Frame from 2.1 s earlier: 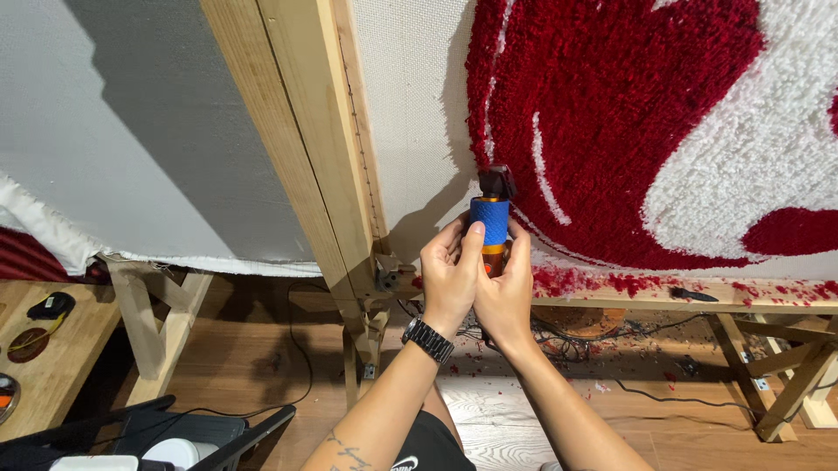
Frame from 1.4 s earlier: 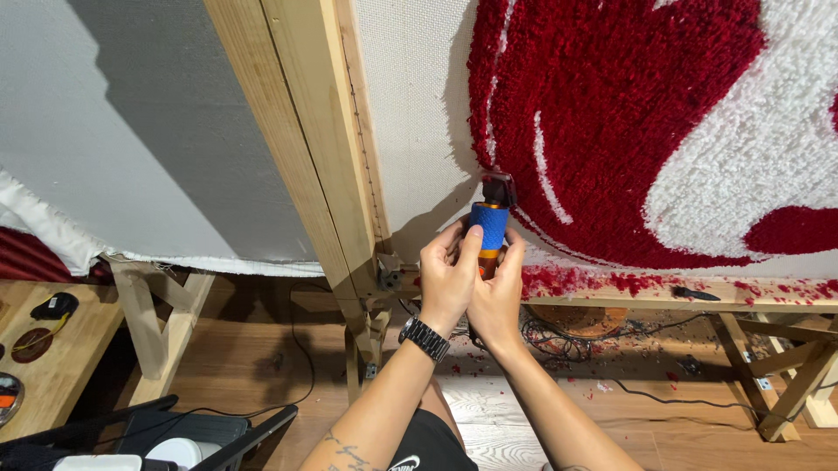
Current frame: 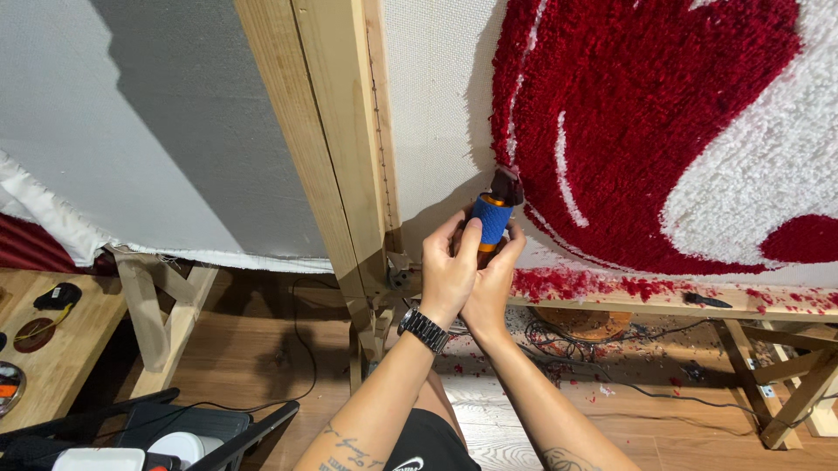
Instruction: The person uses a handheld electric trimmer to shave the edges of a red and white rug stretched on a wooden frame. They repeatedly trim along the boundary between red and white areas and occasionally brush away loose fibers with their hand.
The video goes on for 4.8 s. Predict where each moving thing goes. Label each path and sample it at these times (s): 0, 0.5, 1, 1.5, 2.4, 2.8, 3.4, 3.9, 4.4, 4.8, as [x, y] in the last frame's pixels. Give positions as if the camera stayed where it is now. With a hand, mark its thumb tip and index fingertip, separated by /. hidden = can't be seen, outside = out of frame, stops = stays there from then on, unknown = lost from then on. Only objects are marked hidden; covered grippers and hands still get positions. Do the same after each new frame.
electric trimmer with blue grip: [491, 222] [489, 217] [486, 213] [484, 207] [477, 191] [472, 223] [471, 214] [471, 207] [468, 197] [467, 189]
left hand: [483, 221]/[490, 213] [482, 215]/[489, 208] [479, 210]/[486, 201] [478, 203]/[486, 198] [472, 188]/[476, 174] [489, 239]/[456, 193] [494, 226]/[470, 189] [495, 219]/[468, 183] [493, 210]/[465, 171] [494, 202]/[464, 162]
right hand: [456, 244]/[506, 219] [457, 237]/[504, 214] [455, 230]/[502, 208] [453, 224]/[500, 201] [447, 208]/[495, 184] [437, 228]/[464, 212] [418, 213]/[447, 196] [418, 208]/[449, 190] [417, 203]/[448, 183] [415, 199]/[448, 178]

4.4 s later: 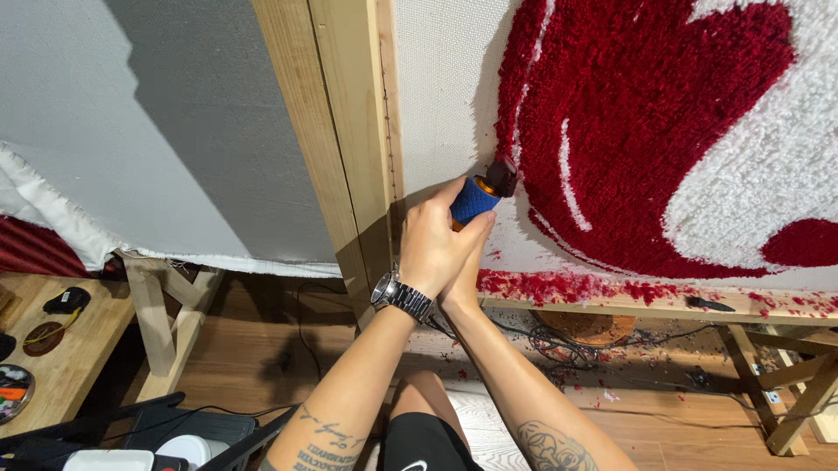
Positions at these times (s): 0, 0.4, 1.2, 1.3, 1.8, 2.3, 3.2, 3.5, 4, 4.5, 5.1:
electric trimmer with blue grip: [473, 203] [471, 195] [469, 178] [468, 176] [469, 166] [467, 152] [458, 134] [486, 234] [607, 274] [631, 282] [647, 285]
left hand: [497, 215]/[469, 178] [498, 208]/[468, 169] [495, 191]/[464, 151] [494, 188]/[464, 148] [495, 179]/[466, 137] [495, 166]/[467, 125] [492, 130]/[462, 100] [459, 120]/[462, 88] [534, 185]/[516, 127] [587, 156]/[611, 104] [564, 170]/[554, 120]
right hand: [422, 209]/[453, 189] [420, 205]/[452, 184] [418, 191]/[452, 170] [418, 191]/[453, 169] [421, 187]/[457, 164] [418, 176]/[456, 152] [415, 161]/[458, 135] [455, 246]/[492, 215] [579, 286]/[614, 265] [603, 295]/[633, 278] [621, 295]/[640, 285]

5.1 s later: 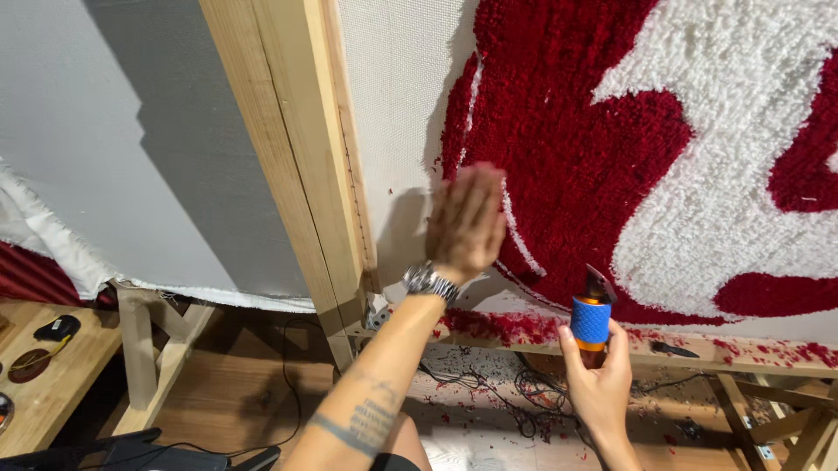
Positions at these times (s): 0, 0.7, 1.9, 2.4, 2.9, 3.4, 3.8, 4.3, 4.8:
electric trimmer with blue grip: [591, 323] [605, 326] [575, 333] [588, 339] [626, 340] [662, 350] [676, 351] [660, 342] [614, 338]
left hand: [509, 215]/[494, 172] [516, 143]/[505, 94] [442, 242]/[438, 203] [501, 312]/[519, 279] [563, 195]/[586, 155] [567, 254]/[625, 249] [573, 203]/[608, 163] [555, 231]/[573, 192] [476, 287]/[475, 246]
right hand: [566, 332]/[586, 323] [592, 337]/[587, 339] [564, 359]/[574, 333] [574, 360]/[599, 337] [613, 357]/[623, 348] [646, 364]/[650, 358] [661, 366]/[666, 357] [645, 359]/[651, 344] [605, 364]/[620, 338]

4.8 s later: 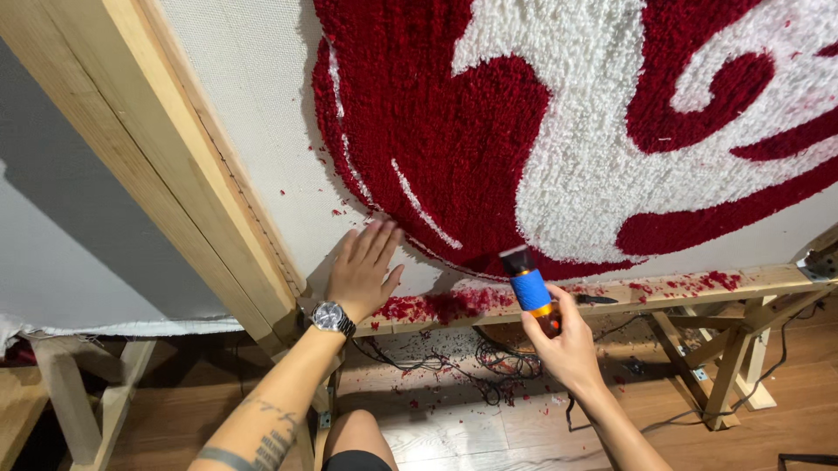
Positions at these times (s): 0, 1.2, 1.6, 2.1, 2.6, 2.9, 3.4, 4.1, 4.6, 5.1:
electric trimmer with blue grip: [533, 293] [496, 293] [491, 291] [493, 293] [490, 293] [489, 293] [486, 292] [495, 299] [487, 297] [483, 296]
left hand: [405, 268]/[398, 229] [455, 332]/[448, 288] [468, 333]/[461, 288] [483, 340]/[489, 296] [479, 339]/[486, 294] [478, 339]/[484, 295] [476, 338]/[481, 294] [483, 348]/[490, 302] [477, 345]/[484, 300] [473, 346]/[479, 301]
right hand: [527, 318]/[539, 292] [488, 317]/[506, 286] [482, 315]/[500, 283] [485, 315]/[503, 284] [482, 314]/[500, 283] [481, 315]/[499, 283] [478, 314]/[495, 283] [489, 321]/[507, 291] [480, 319]/[499, 290] [476, 319]/[496, 288]

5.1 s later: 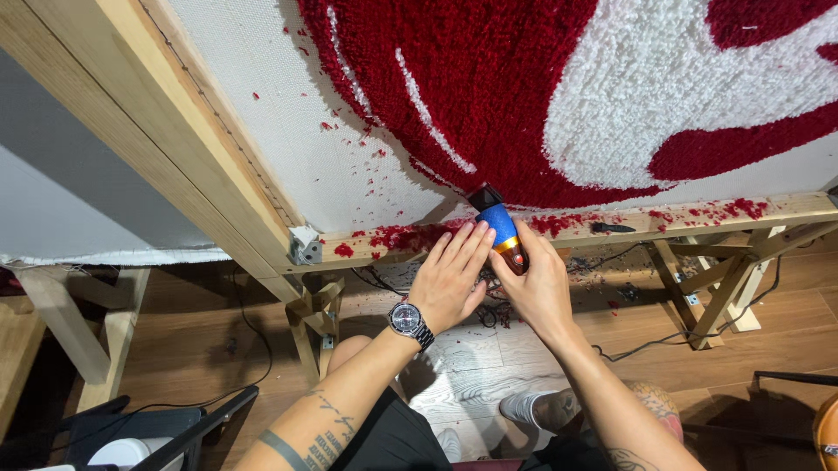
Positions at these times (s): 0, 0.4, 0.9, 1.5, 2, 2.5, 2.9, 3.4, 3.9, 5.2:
right hand: [490, 253]/[513, 219] [489, 255]/[511, 220] [492, 253]/[515, 220] [487, 252]/[510, 218] [482, 251]/[504, 216] [481, 249]/[502, 213] [479, 249]/[501, 213] [477, 247]/[501, 212] [474, 246]/[496, 211] [481, 251]/[503, 213]

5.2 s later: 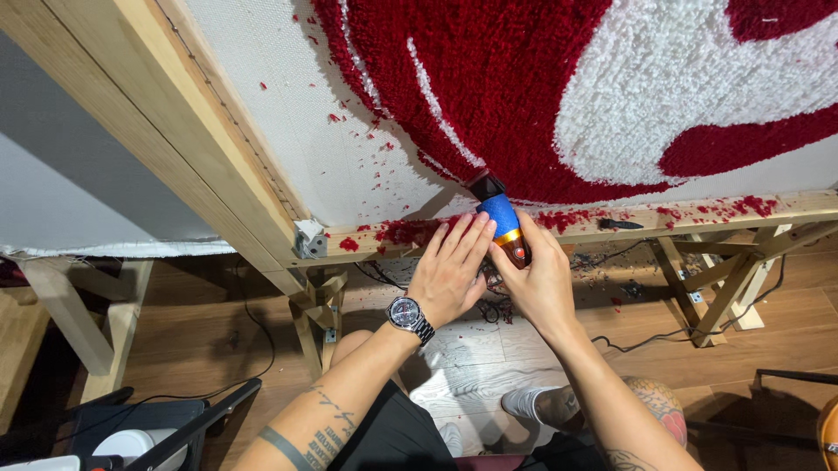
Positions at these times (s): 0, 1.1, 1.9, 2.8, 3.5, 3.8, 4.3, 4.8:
electric trimmer with blue grip: [500, 220] [494, 215] [491, 214] [515, 212] [505, 206] [501, 205] [504, 210] [494, 208]
right hand: [488, 246]/[512, 208] [484, 242]/[506, 205] [480, 242]/[504, 204] [508, 239]/[533, 202] [497, 231]/[520, 194] [493, 231]/[517, 193] [499, 237]/[521, 199] [486, 234]/[509, 194]

